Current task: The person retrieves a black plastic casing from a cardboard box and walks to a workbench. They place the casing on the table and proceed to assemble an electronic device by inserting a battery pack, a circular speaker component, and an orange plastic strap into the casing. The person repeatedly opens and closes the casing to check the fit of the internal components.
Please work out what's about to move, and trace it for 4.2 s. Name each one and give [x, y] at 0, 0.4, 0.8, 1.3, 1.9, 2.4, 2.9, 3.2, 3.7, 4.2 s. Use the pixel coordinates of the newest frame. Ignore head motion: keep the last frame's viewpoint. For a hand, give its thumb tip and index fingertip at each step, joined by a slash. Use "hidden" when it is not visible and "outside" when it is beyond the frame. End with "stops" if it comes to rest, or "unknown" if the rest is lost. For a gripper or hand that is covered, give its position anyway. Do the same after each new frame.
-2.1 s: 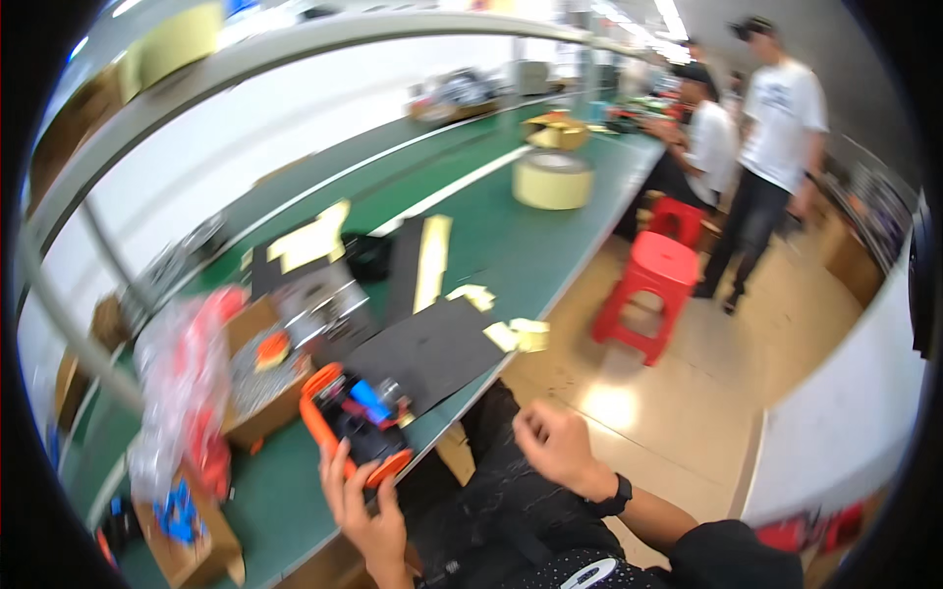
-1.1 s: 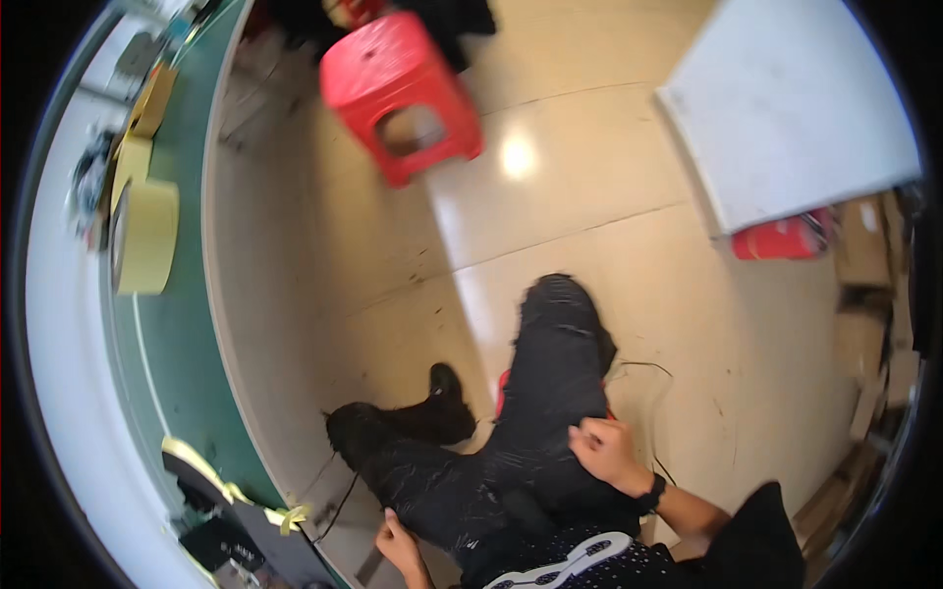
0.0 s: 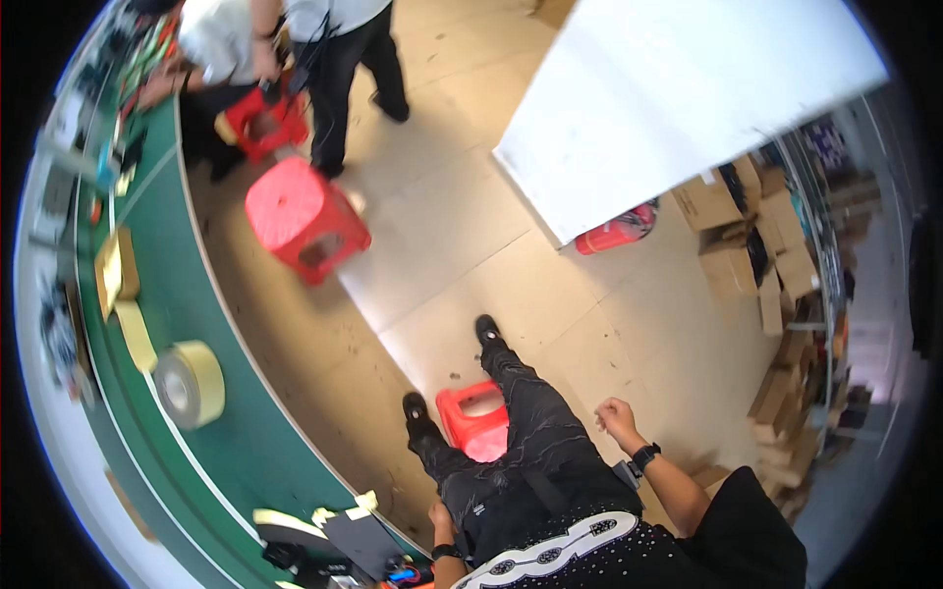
left hand: [432, 493]/[441, 498] [461, 391]/[460, 399] [655, 347]/[636, 345] [731, 307]/[725, 302] [728, 244]/[723, 249] [753, 232]/[751, 235] [776, 276]/[774, 278] [785, 310]/[781, 308] [798, 333]/[794, 333] [805, 348]/[803, 347]
right hand: [598, 408]/[597, 412] [620, 451]/[622, 446] [649, 432]/[648, 431] [700, 430]/[704, 425] [762, 367]/[762, 366] [782, 352]/[785, 353] [769, 373]/[768, 372] [785, 398]/[786, 397] [787, 419]/[788, 417] [779, 414]/[778, 414]

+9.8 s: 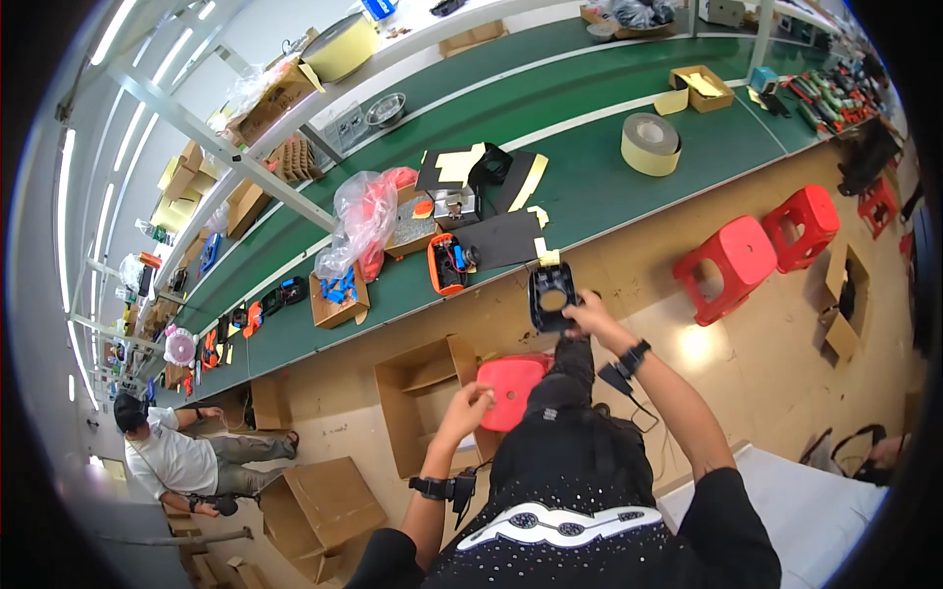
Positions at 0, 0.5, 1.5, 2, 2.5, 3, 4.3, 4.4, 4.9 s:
orange and black casing with blue battery: [448, 264] [450, 265] [455, 255] [458, 260] [458, 260] [458, 260] [458, 260] [469, 257] [442, 269]
round silver speaker: [470, 258] [470, 258] [493, 243] [493, 224] [505, 221] [505, 236] [504, 230] [494, 238] [479, 245]
black plastic casing with round hole: [553, 297] [512, 242] [511, 221] stops
left hand: [491, 393]/[492, 389] [466, 288]/[455, 265] [465, 268]/[458, 245] [507, 308]/[512, 293] [474, 360]/[492, 359] [496, 379]/[514, 385] [461, 298]/[460, 295] [468, 277]/[461, 257] [453, 291]/[435, 270]
right hand: [564, 310]/[569, 293] [522, 264]/[532, 248] [494, 257]/[498, 232] [503, 231]/[491, 213] [503, 228]/[505, 203] [498, 245]/[505, 226] [502, 244]/[502, 221] [492, 249]/[490, 227] [480, 253]/[476, 233]

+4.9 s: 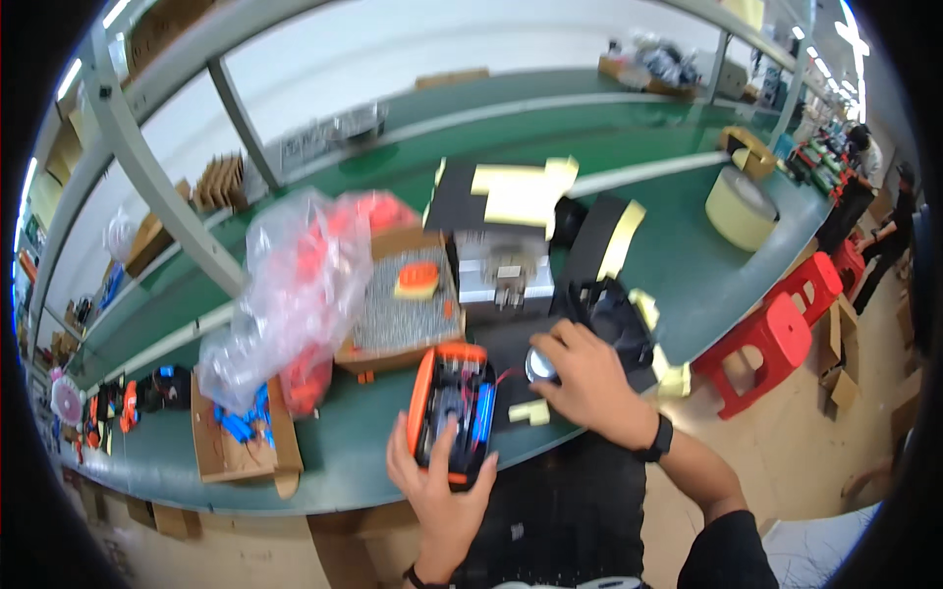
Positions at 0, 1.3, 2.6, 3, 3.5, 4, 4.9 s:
round silver speaker: [542, 367] [539, 366] [539, 366] [539, 366] [534, 361] [596, 319] [589, 354]
black plastic casing with round hole: [607, 321] [607, 321] [607, 321] [607, 321] [607, 321] [584, 302] [566, 358]
left hand: [486, 462]/[449, 424] outside outside outside [585, 446]/[584, 432] [604, 385]/[605, 360] [595, 427]/[598, 400]

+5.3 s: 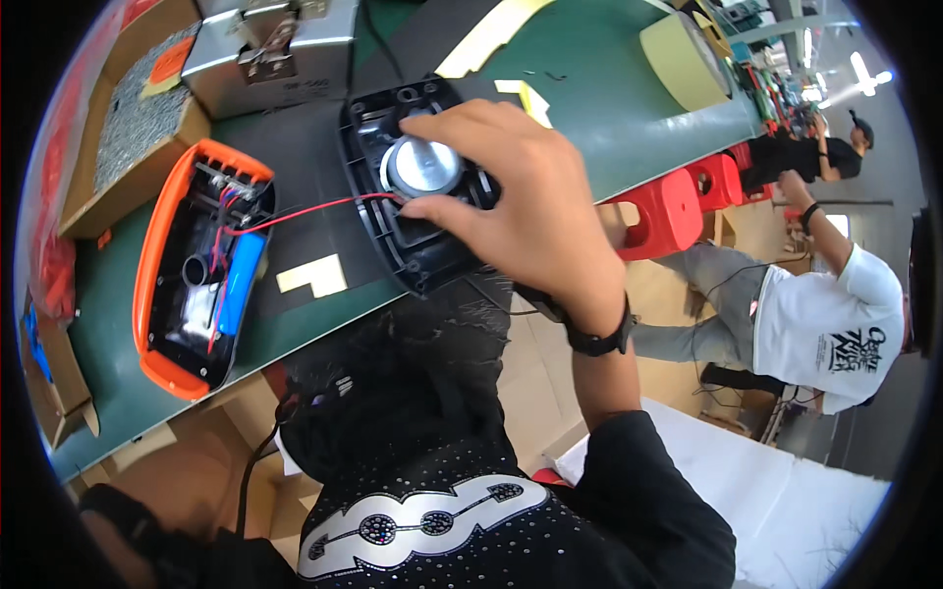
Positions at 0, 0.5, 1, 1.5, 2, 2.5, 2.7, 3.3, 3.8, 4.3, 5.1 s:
round silver speaker: [423, 166] [395, 147] [412, 145] [407, 151] [411, 159] [405, 148] [410, 159] stops
black plastic casing with round hole: [420, 186] [420, 186] [431, 167] [429, 174] [421, 179] [416, 167] [417, 169] [417, 158] stops
left hand: [328, 535]/[352, 549] [242, 488]/[256, 461] [427, 264]/[423, 231] [442, 283]/[416, 243] [441, 283]/[417, 249] [436, 276]/[415, 242] [438, 279]/[417, 245] [462, 260]/[442, 160] [462, 260]/[446, 152] [464, 259]/[448, 150] [458, 259]/[441, 154]
right hand: [426, 203]/[418, 125] [413, 190]/[397, 108] [421, 183]/[412, 110] [417, 193]/[410, 114] [434, 202]/[407, 124] [423, 194]/[408, 114] [432, 192]/[412, 127] [493, 9]/outside outside outside outside

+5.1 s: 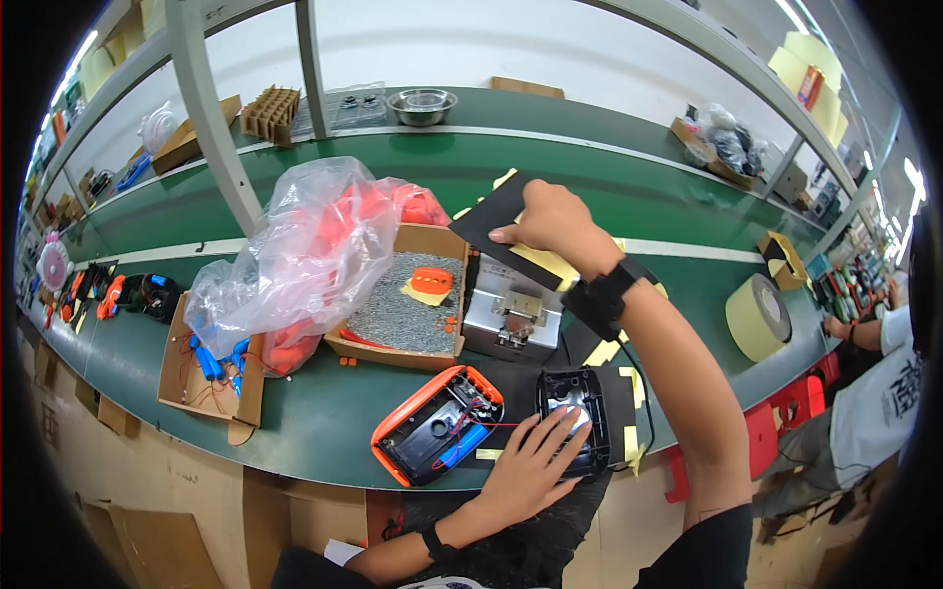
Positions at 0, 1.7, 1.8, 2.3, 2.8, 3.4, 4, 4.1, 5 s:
orange and black casing with blue battery: [438, 426] [438, 426] [438, 426] [438, 426] [438, 426] [438, 426] [443, 423] [449, 424] [494, 431]
round silver speaker: [572, 421] [572, 422] [572, 423] [571, 423] [567, 418] [578, 408] [560, 420] [560, 415] [602, 438]
black plastic casing with round hole: [572, 421] [572, 421] [572, 421] [572, 421] [572, 421] [578, 412] [561, 422] [561, 416] [599, 436]
small black foam square: hidden [576, 423] [576, 423] [576, 424] hidden hidden [557, 419] [558, 414] [606, 439]
left hand: [576, 481]/[587, 425] [570, 482]/[577, 441] [570, 482]/[577, 441] [571, 483]/[575, 435] [564, 483]/[580, 425] [571, 471]/[587, 416] [422, 432]/[399, 410] [436, 432]/[407, 419] [472, 438]/[494, 420]
right hand: [495, 239]/[528, 212] [583, 421]/[592, 409] [583, 422]/[592, 411] [583, 424]/[592, 413] [585, 407]/[608, 403] [602, 416]/[603, 412] [560, 426]/[595, 406] [565, 421]/[588, 403] [649, 420]/[576, 407]

